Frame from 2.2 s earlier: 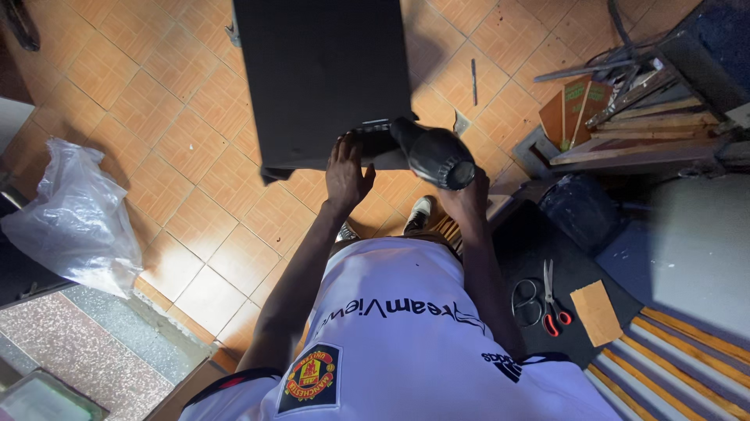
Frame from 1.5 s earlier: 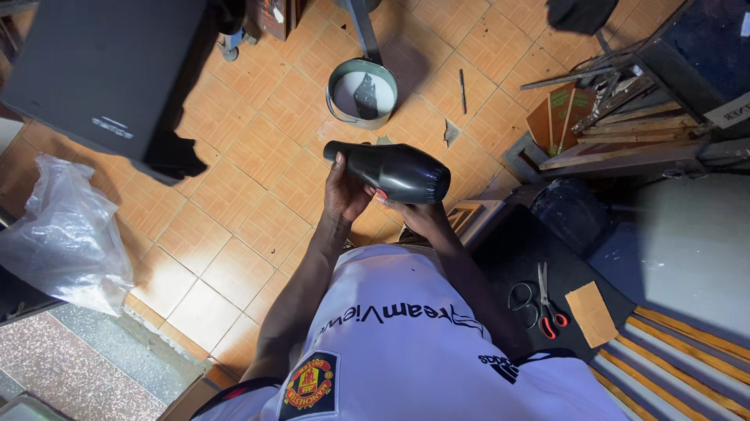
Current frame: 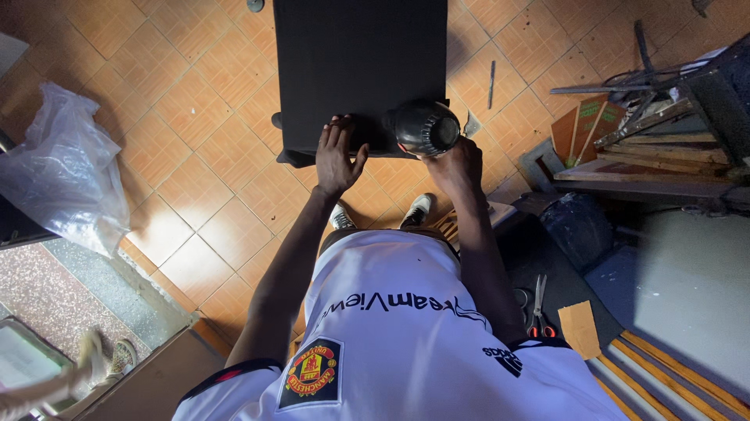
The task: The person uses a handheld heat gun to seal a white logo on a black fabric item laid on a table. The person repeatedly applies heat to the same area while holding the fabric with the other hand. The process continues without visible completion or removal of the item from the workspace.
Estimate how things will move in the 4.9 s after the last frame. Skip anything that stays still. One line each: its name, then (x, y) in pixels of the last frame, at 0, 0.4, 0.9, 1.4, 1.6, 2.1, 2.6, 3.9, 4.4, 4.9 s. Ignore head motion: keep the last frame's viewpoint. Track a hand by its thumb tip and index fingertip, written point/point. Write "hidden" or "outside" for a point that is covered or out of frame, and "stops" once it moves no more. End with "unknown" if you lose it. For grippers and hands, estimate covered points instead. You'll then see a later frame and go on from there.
black hair dryer (heat gun): (424, 129) (465, 127) (443, 129) (420, 123) (447, 116) (418, 122) (429, 120) (422, 118) (439, 128) (451, 128)
left hand: (368, 144)/(354, 122) (359, 142)/(348, 122) (355, 141)/(346, 123) (354, 143)/(346, 124) (353, 142)/(345, 123) (354, 141)/(346, 127) (349, 142)/(343, 128) (349, 142)/(346, 128) (348, 142)/(345, 125) (345, 140)/(334, 120)
right hand: (423, 152)/(437, 148) (462, 157)/(475, 155) (444, 157)/(456, 156) (423, 151)/(438, 148) (447, 145)/(460, 146) (419, 150)/(438, 149) (429, 147)/(445, 145) (425, 145)/(438, 145) (442, 154)/(454, 155) (451, 160)/(465, 162)

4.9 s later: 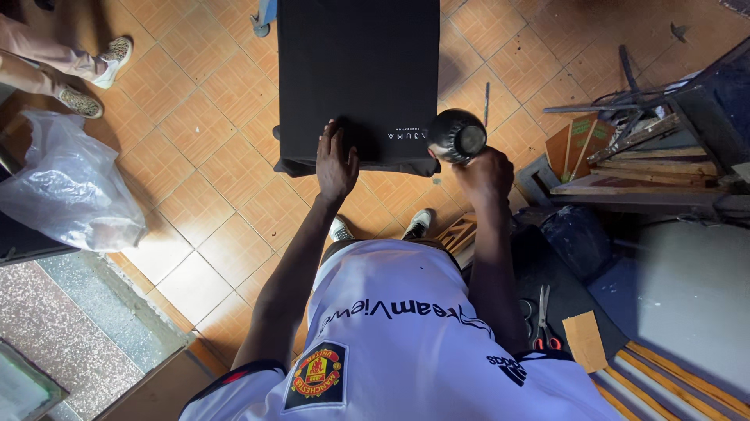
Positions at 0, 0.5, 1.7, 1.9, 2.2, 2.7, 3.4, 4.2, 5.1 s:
black hair dryer (heat gun): (456, 136) (452, 140) (437, 140) (442, 145) (450, 147) (454, 144) (439, 147) (395, 151) (447, 173)
black logo shirt on a platen: (357, 77) (357, 77) (357, 77) (357, 77) (357, 77) (357, 77) (352, 85) (229, 67) (229, 67)
left hand: (354, 149)/(343, 130) (397, 173)/(399, 157) (343, 165)/(340, 160) (346, 165)/(343, 162) (363, 169)/(352, 143) (404, 174)/(398, 153) (372, 165)/(368, 151) (353, 160)/(368, 163) (390, 138)/(424, 124)
right hand: (457, 165)/(470, 168) (455, 166)/(470, 167) (438, 168)/(449, 167) (436, 170)/(448, 166) (447, 175)/(458, 172) (451, 171)/(460, 161) (441, 171)/(453, 169) (384, 176)/(395, 173) (430, 174)/(441, 168)

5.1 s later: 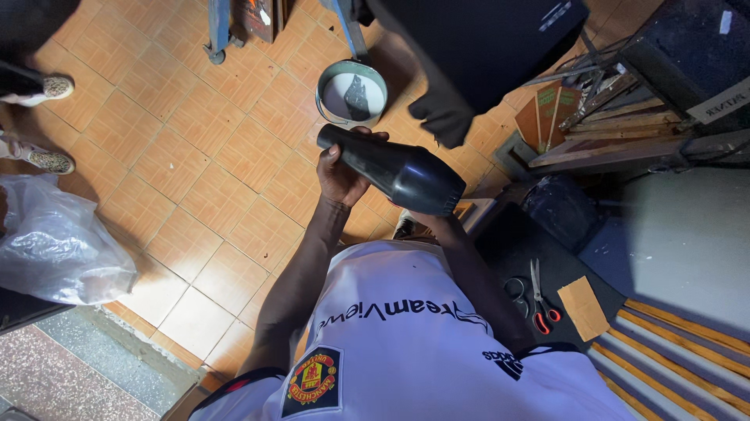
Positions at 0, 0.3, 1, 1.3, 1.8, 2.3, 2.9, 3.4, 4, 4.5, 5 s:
black hair dryer (heat gun): (401, 172) (432, 152) (406, 126) (376, 129) (408, 125) (383, 134) (415, 120) (370, 137) (404, 120) (392, 123) (374, 140)
black logo shirt on a platen: (486, 49) (486, 49) (311, 97) stops
left hand: (336, 148)/(368, 128) (378, 132)/(402, 135) (328, 172)/(325, 156) (326, 173)/(322, 153) (327, 174)/(320, 152) (328, 174)/(323, 154) (326, 173)/(321, 154) (327, 173)/(321, 152) (326, 174)/(317, 150) (322, 172)/(306, 148) (319, 171)/(304, 149)
right hand: (385, 175)/(396, 167) (420, 167)/(436, 152) (408, 152)/(424, 153) (379, 156)/(393, 156) (409, 153)/(422, 154) (392, 155)/(402, 155) (419, 148)/(431, 148) (379, 159)/(390, 158) (410, 145)/(422, 146) (401, 149)/(411, 148) (379, 162)/(392, 161)

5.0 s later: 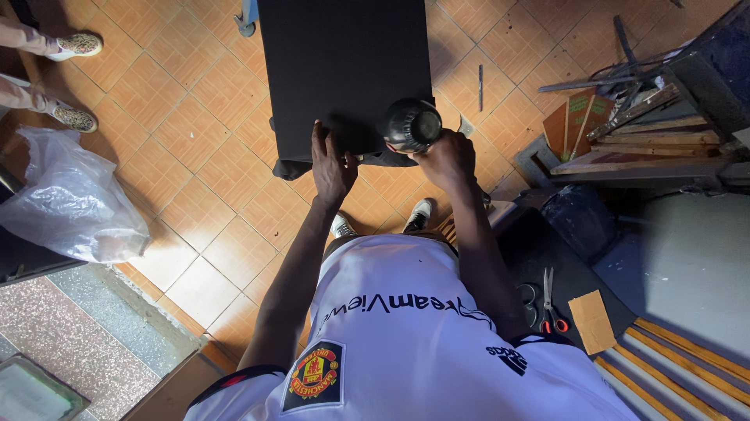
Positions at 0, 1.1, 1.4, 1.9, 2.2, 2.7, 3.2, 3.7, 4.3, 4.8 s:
black hair dryer (heat gun): (411, 126) (401, 132) (398, 131) (433, 123) (424, 129) (441, 126) (411, 147) (420, 143) (498, 110) (435, 119)
black logo shirt on a platen: (348, 76) (348, 76) (348, 76) (348, 76) (342, 80) (260, 80) (88, 11) (88, 11) hidden hidden
black logo shirt on a platen: hidden hidden hidden hidden hidden hidden outside outside (388, 70) (351, 86)
left hand: (348, 153)/(337, 129) (354, 159)/(343, 140) (334, 146)/(307, 124) (372, 169)/(364, 142) (366, 162)/(361, 141) (396, 161)/(395, 160) (357, 127)/(381, 134) (360, 122)/(384, 126) (392, 165)/(382, 143) (354, 157)/(347, 142)
right hand: (414, 150)/(426, 150) (400, 149)/(418, 148) (400, 154)/(417, 152) (432, 150)/(445, 145) (427, 151)/(437, 152) (441, 152)/(455, 152) (408, 168)/(410, 169) (411, 172)/(416, 174) (494, 145)/(506, 131) (438, 144)/(448, 144)

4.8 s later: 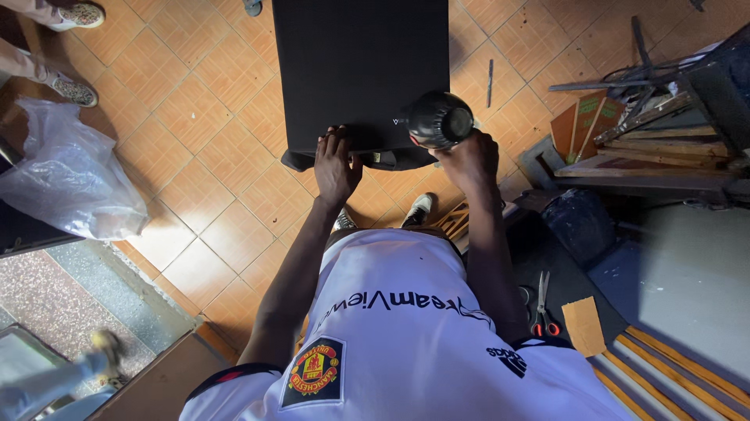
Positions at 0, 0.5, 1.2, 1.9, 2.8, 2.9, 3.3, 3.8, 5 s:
black hair dryer (heat gun): (439, 120) (447, 123) (423, 115) (405, 124) (426, 115) (437, 117) (413, 115) (430, 113) (476, 114)
black logo shirt on a platen: (363, 75) (363, 75) (363, 75) (363, 75) (363, 75) (363, 75) (363, 75) (363, 75) (350, 88)
left hand: (355, 153)/(348, 138) (341, 153)/(336, 139) (341, 155)/(338, 145) (344, 157)/(341, 146) (341, 157)/(338, 144) (338, 157)/(335, 146) (338, 156)/(334, 148) (340, 156)/(335, 147) (453, 177)/(443, 158)
right hand: (441, 146)/(452, 146) (449, 152)/(464, 151) (429, 141)/(439, 141) (408, 153)/(423, 151) (427, 147)/(439, 145) (438, 148)/(449, 146) (419, 145)/(430, 143) (437, 141)/(444, 139) (470, 146)/(483, 145)

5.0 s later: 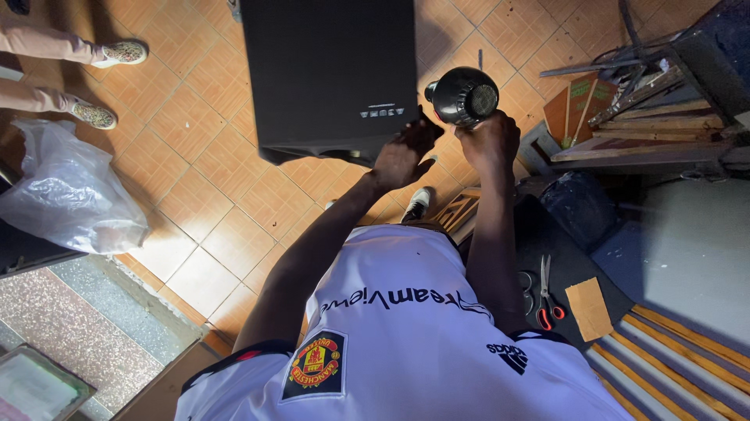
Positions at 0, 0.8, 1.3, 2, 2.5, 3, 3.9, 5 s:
black hair dryer (heat gun): (463, 97) (404, 130) (431, 141) (490, 92) (430, 103) (442, 94) (410, 105) (429, 101)
black logo shirt on a platen: hidden outside outside (384, 45) (359, 45) stops
black logo shirt on a platen: (332, 72) outside outside hidden hidden hidden hidden hidden
left hand: (445, 162)/(434, 144) (341, 112)/(367, 113) (375, 97)/(399, 101) (382, 146)/(379, 121) (362, 145)/(358, 126) (353, 145)/(352, 130) (357, 145)/(355, 133) (353, 160)/(350, 132)
right hand: (460, 129)/(472, 128) (396, 157)/(401, 162) (423, 160)/(428, 158) (487, 120)/(507, 119) (430, 130)/(446, 126) (450, 117)/(457, 120) (419, 127)/(432, 124) (432, 131)/(447, 128)

